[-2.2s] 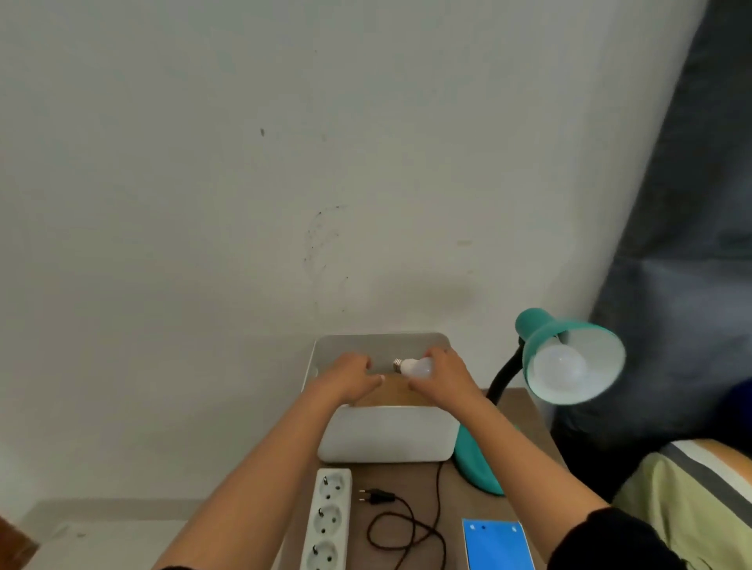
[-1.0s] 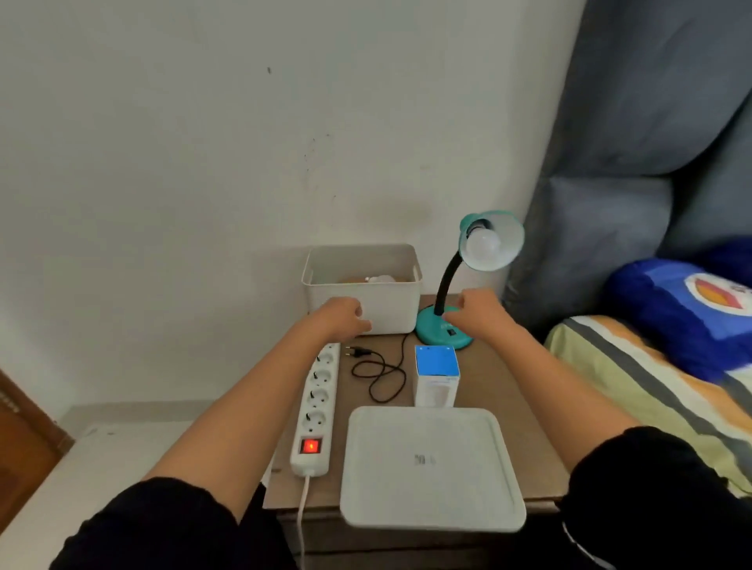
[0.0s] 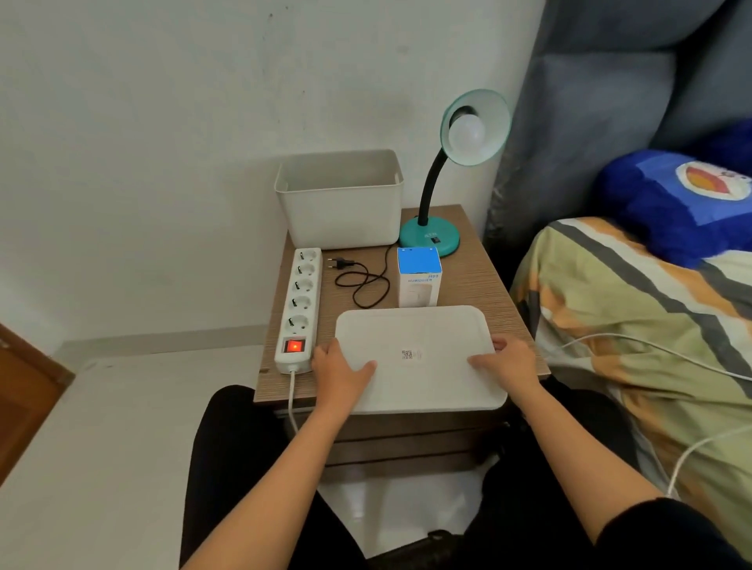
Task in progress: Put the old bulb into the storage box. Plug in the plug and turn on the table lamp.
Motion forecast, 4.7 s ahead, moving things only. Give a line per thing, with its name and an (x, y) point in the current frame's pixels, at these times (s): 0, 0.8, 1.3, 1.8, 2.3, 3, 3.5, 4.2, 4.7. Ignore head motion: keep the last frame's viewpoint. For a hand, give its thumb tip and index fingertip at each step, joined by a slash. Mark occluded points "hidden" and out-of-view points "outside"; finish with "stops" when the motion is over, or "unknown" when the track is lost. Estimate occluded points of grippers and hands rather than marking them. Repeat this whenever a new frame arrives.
white storage box lid: (417, 357) (409, 296) (347, 179) (337, 165) (341, 164) (341, 171) stops
left hand: (374, 360)/(345, 345) (359, 285)/(322, 246) (305, 166)/(284, 146) (300, 154)/(285, 154) (302, 153)/(283, 150) (296, 159)/(275, 151) (294, 164)/(287, 162) (296, 248)/(290, 243) (321, 286)/(287, 268)
right hand: (470, 360)/(487, 343) (468, 291)/(490, 269) (397, 167)/(422, 151) (376, 143)/(399, 138) (379, 146)/(395, 146) (377, 153)/(390, 159) (376, 155)/(390, 161) (348, 229)/(347, 223) (344, 265)/(344, 259)

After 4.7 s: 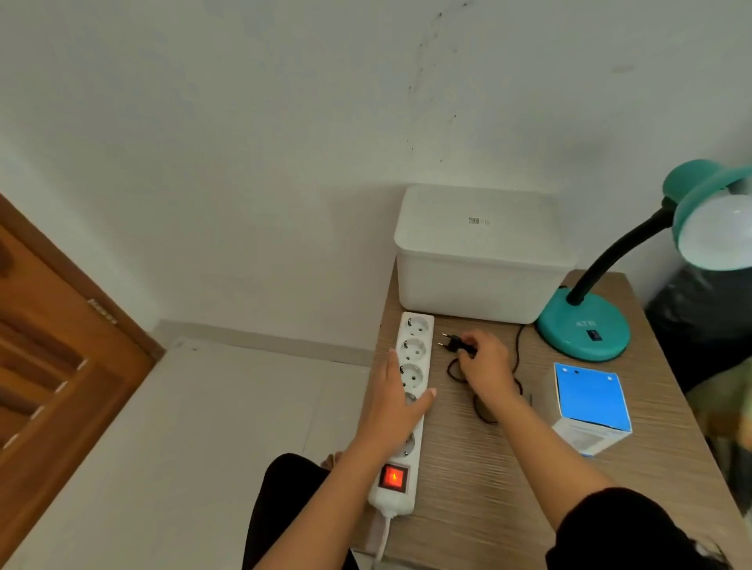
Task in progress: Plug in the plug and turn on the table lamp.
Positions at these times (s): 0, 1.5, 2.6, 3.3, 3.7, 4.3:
black lamp plug with cord: (456, 343) (423, 321) (417, 326) stops
left hand: (436, 386)/(394, 344) (435, 386)/(397, 343) (471, 353)/(447, 322) (665, 334)/(621, 307) (592, 340)/(550, 322) (588, 342)/(549, 320)
right hand: (464, 349)/(463, 337) (413, 323)/(414, 312) (497, 312)/(496, 301) (690, 345)/(688, 331) (613, 332)/(625, 313) (598, 328)/(607, 311)

